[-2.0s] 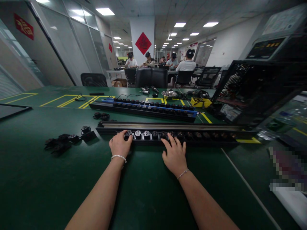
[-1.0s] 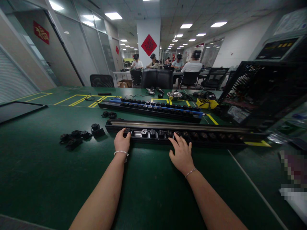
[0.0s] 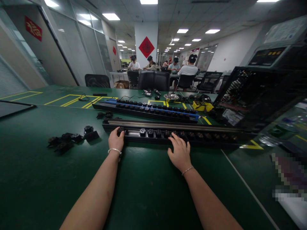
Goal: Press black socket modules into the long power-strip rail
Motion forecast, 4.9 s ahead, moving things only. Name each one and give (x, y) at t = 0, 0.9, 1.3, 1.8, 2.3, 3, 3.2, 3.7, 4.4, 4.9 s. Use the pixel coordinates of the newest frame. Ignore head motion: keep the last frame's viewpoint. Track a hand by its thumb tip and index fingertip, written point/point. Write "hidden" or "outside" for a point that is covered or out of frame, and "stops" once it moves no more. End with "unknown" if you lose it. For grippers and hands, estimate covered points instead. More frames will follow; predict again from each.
black socket module: (120, 131) (96, 132) (89, 131) (91, 134) stops
left hand: (122, 131)/(120, 127) (98, 133)/(93, 130) (93, 134)/(89, 130) (115, 128)/(114, 123) (150, 135)/(145, 125) (143, 133)/(140, 128) (142, 133)/(139, 128) (141, 134)/(138, 128) (140, 134)/(134, 132) (139, 134)/(135, 134)

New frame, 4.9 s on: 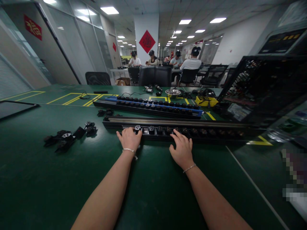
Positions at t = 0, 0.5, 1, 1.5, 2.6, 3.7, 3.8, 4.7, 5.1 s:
black socket module: (138, 128) (132, 128) (126, 128) (122, 128) (107, 130) (91, 131) stops
left hand: (140, 131)/(135, 131) (133, 130)/(129, 129) (129, 130)/(125, 128) (125, 130)/(120, 128) (110, 131)/(105, 130) (94, 132)/(89, 131) (91, 132)/(82, 129) (154, 131)/(150, 127) (155, 130)/(150, 126)
right hand: (174, 145)/(170, 135) (174, 145)/(170, 135) (174, 145)/(170, 135) (174, 145)/(170, 136) (174, 145)/(170, 136) (174, 145)/(170, 136) (174, 145)/(170, 135) (157, 151)/(155, 149) (148, 156)/(148, 158)

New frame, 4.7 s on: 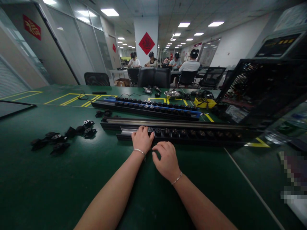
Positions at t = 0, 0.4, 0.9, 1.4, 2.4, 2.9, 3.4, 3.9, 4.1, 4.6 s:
black socket module: (151, 130) (150, 130) (150, 131) (143, 130) (129, 130) (122, 129) (118, 129) (98, 132) (90, 133) (90, 133)
left hand: (153, 132)/(148, 128) (153, 132)/(149, 128) (153, 133)/(149, 128) (145, 131)/(142, 127) (132, 131)/(128, 127) (125, 129)/(121, 127) (121, 129)/(116, 126) unknown
right hand: (155, 152)/(153, 151) (146, 158)/(146, 160) (156, 151)/(155, 140) (157, 151)/(159, 136) stops

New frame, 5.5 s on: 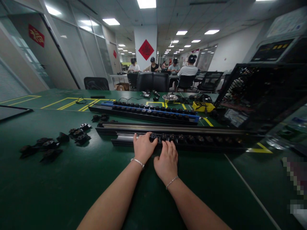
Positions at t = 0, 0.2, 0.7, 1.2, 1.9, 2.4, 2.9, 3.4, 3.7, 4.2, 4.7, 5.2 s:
black socket module: (153, 137) (152, 137) (150, 137) (144, 136) (137, 135) (134, 134) (130, 134) (126, 134) (125, 134) (123, 133) (119, 133) (117, 133)
left hand: (156, 138)/(152, 134) (155, 138)/(151, 134) (153, 138)/(149, 134) (147, 137)/(143, 133) (140, 136)/(137, 134) (137, 136)/(133, 133) (133, 135)/(129, 134) (130, 135)/(125, 133) (129, 135)/(123, 132) (126, 134)/(121, 132) (124, 134)/(119, 132) (121, 133)/(116, 131)

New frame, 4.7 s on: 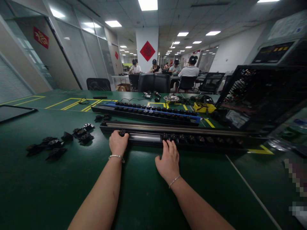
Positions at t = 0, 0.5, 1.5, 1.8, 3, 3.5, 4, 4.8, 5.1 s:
black socket module: (122, 133) (119, 133) (98, 134) (95, 137) (79, 146) stops
left hand: (126, 134)/(122, 132) (123, 134)/(118, 131) (104, 134)/(100, 133) unknown
right hand: (161, 156)/(164, 142) (161, 156)/(163, 142) (161, 156)/(164, 142) (162, 156)/(164, 141) (169, 151)/(169, 140) (169, 151)/(168, 141) (176, 153)/(173, 142) stops

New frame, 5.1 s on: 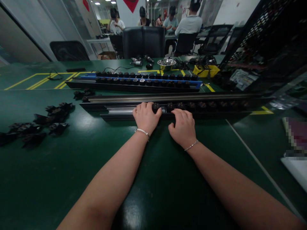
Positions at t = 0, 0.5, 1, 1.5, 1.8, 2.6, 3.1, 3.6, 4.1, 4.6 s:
black socket module: (156, 107) (156, 107) (155, 109) (153, 108) (149, 109) (141, 108) (136, 108) (124, 109) (123, 108) (121, 108)
left hand: (159, 109)/(153, 105) (159, 109)/(153, 105) (158, 109)/(152, 105) (156, 109)/(151, 106) (152, 109)/(147, 106) (144, 109)/(140, 107) (141, 110)/(135, 108) (129, 110)/(123, 108) (127, 110)/(122, 108) (124, 110)/(119, 108)

